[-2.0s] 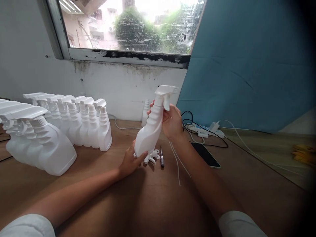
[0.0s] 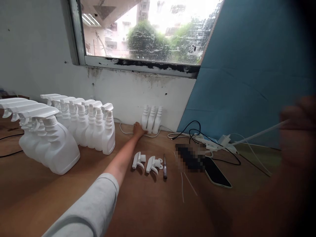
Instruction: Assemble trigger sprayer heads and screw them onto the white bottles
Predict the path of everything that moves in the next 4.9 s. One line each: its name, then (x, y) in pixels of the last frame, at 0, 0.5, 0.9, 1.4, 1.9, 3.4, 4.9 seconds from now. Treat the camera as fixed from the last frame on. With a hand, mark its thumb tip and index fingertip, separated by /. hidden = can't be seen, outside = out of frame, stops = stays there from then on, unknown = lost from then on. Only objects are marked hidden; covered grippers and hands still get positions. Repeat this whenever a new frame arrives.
white trigger sprayer head: hidden (164, 154) (147, 168) (147, 175) (144, 174) (143, 174) (142, 169)
small clear-handled screwdriver: (165, 169) (165, 169) (165, 169) (165, 169) (163, 172) (161, 181) (170, 181)
thin translucent dip tube: hidden hidden (163, 214) (177, 184) (170, 197) stops
left hand: (144, 124)/(141, 122) (155, 153)/(153, 145) (147, 167)/(150, 166) (144, 170)/(150, 175) (144, 163)/(147, 178) (144, 162)/(144, 179) (145, 176)/(143, 172)

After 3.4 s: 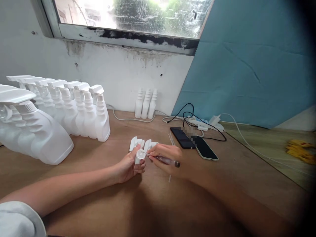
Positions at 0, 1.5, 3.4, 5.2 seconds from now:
white plastic bottle: (48, 138) (48, 138) (88, 149) (133, 117)
white trigger sprayer head: (141, 155) (142, 151) (145, 165) (145, 165)
white trigger sprayer head: (17, 98) hidden (112, 104) hidden
small clear-handled screwdriver: (164, 160) (167, 160) (159, 147) (159, 147)
left hand: (141, 144)/(142, 160) (143, 158)/(140, 153) (83, 162)/(73, 150) (127, 118)/(125, 115)
right hand: (153, 158)/(153, 160) (158, 169)/(157, 169) (161, 136)/(156, 130) unknown

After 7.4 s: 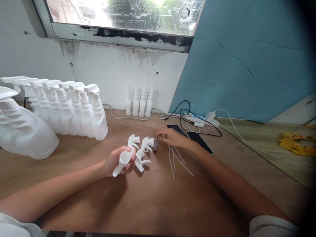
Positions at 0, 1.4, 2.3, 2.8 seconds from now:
white trigger sprayer head: (124, 161) (131, 159) (132, 160) (130, 163)
small clear-handled screwdriver: (156, 144) (157, 168) (157, 182) (162, 162)
left hand: (131, 149)/(132, 160) (137, 147)/(136, 157) stops
right hand: (160, 139)/(155, 137) (147, 161)/(155, 168) (147, 166)/(154, 176) (150, 157)/(159, 165)

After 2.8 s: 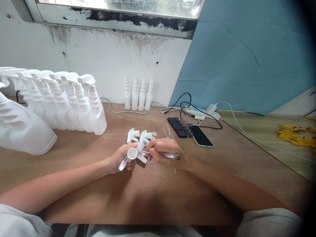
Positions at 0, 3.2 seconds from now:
white plastic bottle: (29, 130) (129, 157)
left hand: (138, 142)/(135, 156) (121, 174)/(124, 151)
right hand: (150, 150)/(160, 158) (164, 147)/(142, 122)

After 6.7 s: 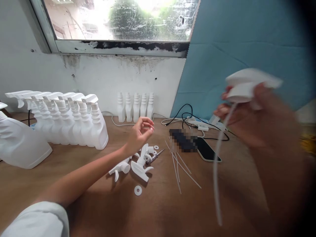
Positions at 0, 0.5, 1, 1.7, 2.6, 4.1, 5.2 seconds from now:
white trigger sprayer head: (248, 86) (146, 151) (140, 146) (159, 191) (145, 196) stops
small clear-handled screwdriver: (156, 157) (156, 157) (156, 157) (156, 157) (150, 159) (177, 213) (173, 200)
thin translucent dip tube: (216, 161) (184, 205) (183, 126) (177, 120) hidden (173, 161) (173, 161)
left hand: (150, 128)/(151, 123) (145, 160)/(154, 147) (142, 152)/(145, 144) (161, 201)/(163, 204) (147, 208)/(152, 197) (151, 205)/(146, 195) (150, 204)/(144, 196)
right hand: (235, 91)/(213, 92) (147, 146)/(144, 153) (151, 147)/(147, 139) (179, 140)/(173, 147) (159, 155)/(157, 158) (161, 206)/(161, 208) (161, 200)/(159, 203)

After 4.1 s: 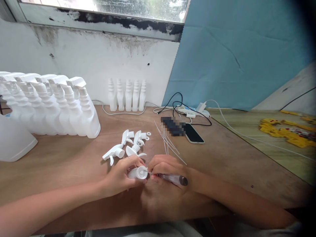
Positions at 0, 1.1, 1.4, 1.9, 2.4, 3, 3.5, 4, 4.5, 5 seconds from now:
white trigger sprayer head: (140, 172) (140, 174) (139, 172) (138, 170) (139, 170) (139, 169) (139, 168) (140, 169) (140, 169) (126, 142)
small clear-handled screwdriver: (170, 178) (169, 169) (172, 170) (165, 151) (162, 149) (158, 149) (162, 149) (167, 140) (164, 141) (154, 150)
small white ring gasket: hidden hidden hidden hidden hidden (139, 167) (138, 165) (141, 142) stops
left hand: (146, 181)/(140, 173) (144, 180)/(139, 174) (145, 179)/(138, 173) (146, 179)/(139, 170) (146, 178)/(138, 170) (146, 178)/(139, 168) (146, 176)/(137, 168) (146, 177)/(138, 169) (146, 176)/(138, 169) (130, 147)/(131, 140)
right hand: (155, 178)/(155, 180) (155, 174)/(153, 176) (156, 173)/(153, 176) (155, 157)/(152, 160) (154, 153)/(154, 156) (154, 148)/(155, 153) (154, 154)/(151, 156) (155, 139)/(152, 141) (154, 141)/(151, 142) (154, 147)/(149, 147)

